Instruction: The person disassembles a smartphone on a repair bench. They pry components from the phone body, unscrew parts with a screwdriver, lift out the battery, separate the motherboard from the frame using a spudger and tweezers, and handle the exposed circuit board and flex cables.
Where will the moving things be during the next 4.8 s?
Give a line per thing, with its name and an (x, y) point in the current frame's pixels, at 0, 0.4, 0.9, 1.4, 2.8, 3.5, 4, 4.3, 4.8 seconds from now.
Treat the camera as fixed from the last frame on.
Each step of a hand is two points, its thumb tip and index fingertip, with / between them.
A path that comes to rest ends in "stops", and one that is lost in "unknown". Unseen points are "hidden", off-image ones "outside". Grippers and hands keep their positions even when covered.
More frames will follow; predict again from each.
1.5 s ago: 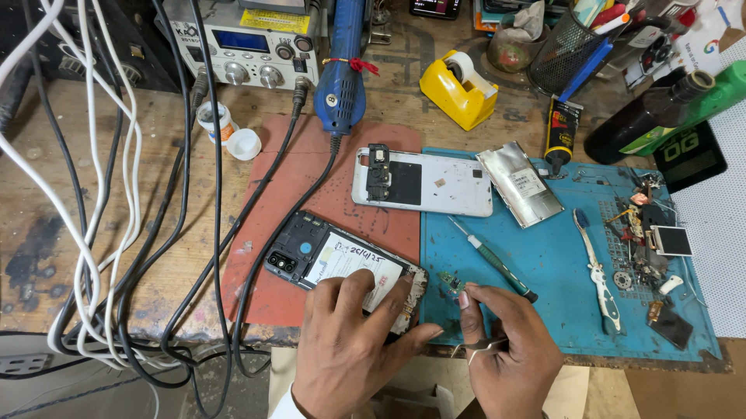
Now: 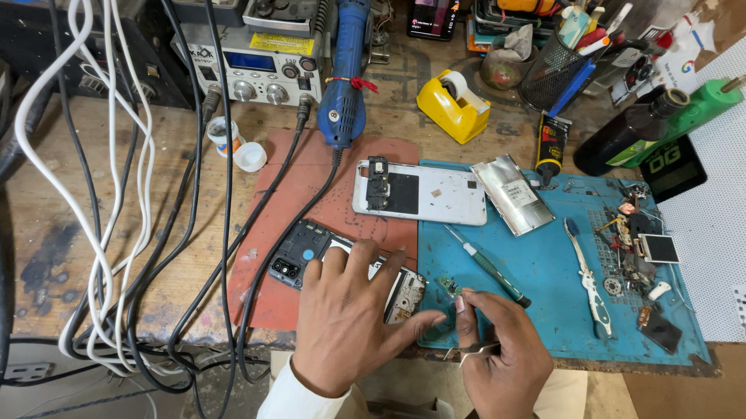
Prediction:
black opened smartphone body with battery: (347, 271) (336, 276) (322, 291) (339, 276) (323, 276) stops
small green circuit board: (451, 289) (443, 288) (431, 299) (438, 308) (432, 348) (378, 386) (371, 397) stops
curved metal tweezers: (476, 351) (468, 352) (454, 365) (463, 378) outside outside outside outside outside
left hand: (440, 320)/(400, 254) (384, 346)/(376, 272) (344, 347)/(336, 270) (366, 324)/(341, 262) outside/(358, 372) (337, 411)/(356, 357) (332, 417)/(352, 370) stops
right hand: (461, 305)/(472, 292) (452, 306)/(465, 293) (442, 316)/(453, 303) (449, 327)/(461, 315) (450, 381)/(466, 352) (405, 407)/(416, 373) outside/(412, 381) (404, 414)/(426, 378) outside/(427, 380)

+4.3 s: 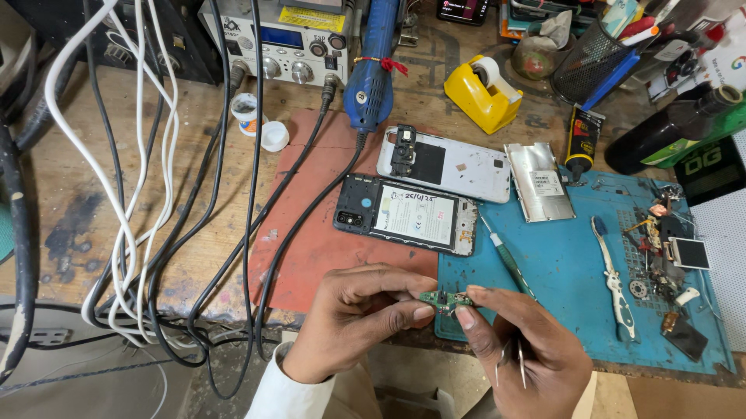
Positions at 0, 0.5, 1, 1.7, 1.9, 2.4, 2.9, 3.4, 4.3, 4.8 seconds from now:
small green circuit board: (444, 300) (445, 301) (451, 304) (454, 312) (454, 312) (452, 320) (454, 318) (459, 318) (461, 321) (461, 326)
curved metal tweezers: (511, 361) (517, 362) (517, 365) (519, 379) (509, 376) (498, 373) (500, 368) (582, 308) (564, 277) (567, 277)
left hand: (414, 312)/(428, 286) (413, 311)/(426, 284) (413, 311)/(426, 302) (415, 313)/(429, 302) (416, 317)/(430, 303) (419, 325)/(434, 308) (420, 322)/(435, 306) (419, 325)/(430, 314) (416, 328)/(430, 313) (413, 335)/(429, 323)
right hand: (462, 317)/(481, 291) (466, 321)/(482, 292) (467, 319)/(478, 299) (469, 329)/(479, 311) (465, 327)/(479, 309) (463, 329)/(476, 314) (466, 329)/(478, 311) (544, 284)/(569, 265) (567, 288)/(568, 272) (563, 285)/(572, 272)

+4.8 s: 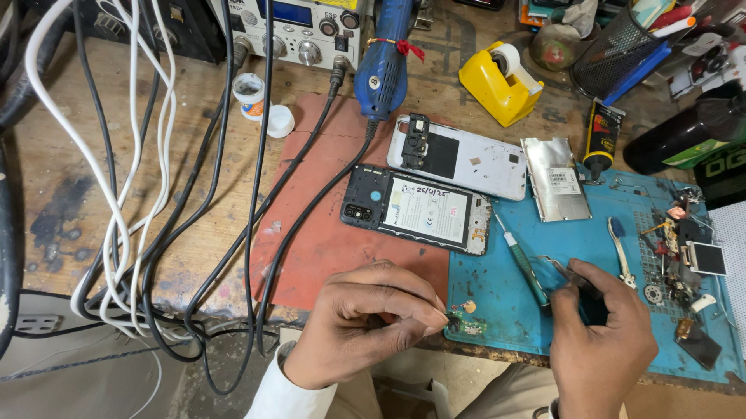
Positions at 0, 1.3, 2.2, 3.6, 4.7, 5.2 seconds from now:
black opened smartphone body with battery: (415, 209) (415, 209) (415, 210) (407, 249) (394, 269) (404, 267)
small green circuit board: (466, 325) (469, 312) (474, 277) (486, 302) stops
curved metal tweezers: (574, 277) (584, 305) stops
green precision screwdriver: (521, 258) (521, 258) (521, 258) (521, 270) (342, 216) (328, 220)
left hand: (418, 332)/(435, 320) (429, 319)/(442, 305) (419, 247)/(375, 163) (400, 306)/(323, 181) (200, 317)/(243, 172) (204, 320)/(251, 171)
right hand: (569, 285)/(578, 273) (465, 328)/(480, 295) (471, 288)/(490, 277) (545, 284)/(621, 263) (361, 208)/(382, 172) (332, 213)/(350, 181)

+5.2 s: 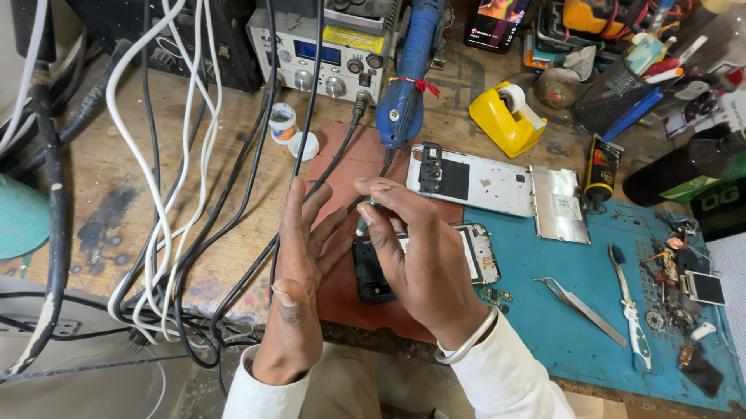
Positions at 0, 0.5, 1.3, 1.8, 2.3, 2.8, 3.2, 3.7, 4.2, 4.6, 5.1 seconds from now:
green precision screwdriver: (366, 218) (356, 219) (357, 205) (356, 212) (361, 210) (367, 207) (367, 203) (456, 163) (534, 133) (551, 150) (454, 244)
left hand: (272, 287)/(293, 179) (282, 294)/(301, 187) (289, 276)/(295, 185) (335, 248)/(344, 218) (343, 245)/(341, 215) (347, 249)/(344, 220) (368, 250)/(322, 222) (384, 262)/(330, 203) (397, 321)/(356, 204) (385, 318)/(350, 198) (383, 318)/(350, 191)
right hand: (362, 216)/(381, 189) (344, 231)/(360, 183) (351, 219)/(372, 171) (329, 231)/(361, 174) (356, 223)/(373, 172) (355, 226)/(377, 172) (358, 220)/(384, 162) (440, 178)/(509, 129) (521, 133)/(541, 123) (549, 136)/(554, 128) (465, 239)/(448, 221)

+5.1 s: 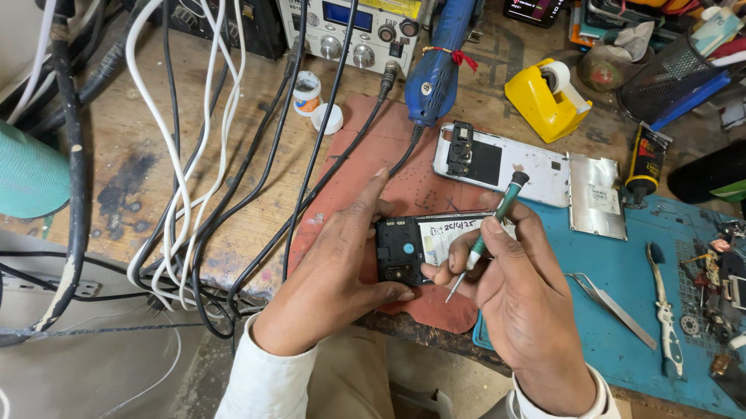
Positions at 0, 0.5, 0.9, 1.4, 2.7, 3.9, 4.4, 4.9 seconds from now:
green precision screwdriver: (488, 233) (488, 230) (480, 227) (431, 229) (397, 239) (397, 223) (389, 233) (388, 232)
right hand: (500, 228)/(482, 208) (497, 223)/(480, 206) (464, 235)/(473, 210) (417, 250)/(467, 194) (363, 257)/(418, 218) (375, 243)/(410, 205) (360, 250)/(402, 211) (359, 248)/(402, 207)

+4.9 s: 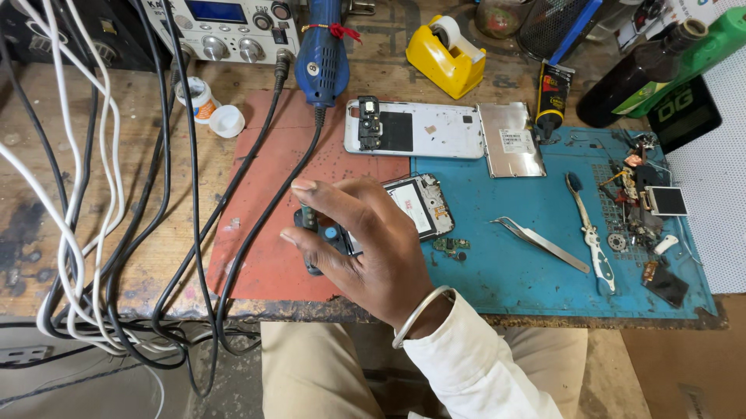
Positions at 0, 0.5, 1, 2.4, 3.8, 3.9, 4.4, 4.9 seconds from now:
black opened smartphone body with battery: (382, 221) (382, 221) (376, 220) (349, 221) (375, 222) stops
green precision screwdriver: (308, 216) (308, 211) (303, 224) hidden (307, 191) (302, 202) stops
left hand: outside/(84, 402) (259, 228)/(253, 193) (298, 275)/(295, 235) (271, 283)/(249, 204) (311, 248)/(304, 219) (305, 249)/(306, 221) (314, 243)/(303, 219) (310, 239)/(302, 219)
right hand: (288, 241)/(307, 187) (291, 233)/(308, 179) (289, 252)/(301, 190) (278, 259)/(290, 202) (307, 218)/(299, 154) (303, 234)/(299, 162) (303, 235)/(297, 163) (308, 229)/(301, 160)

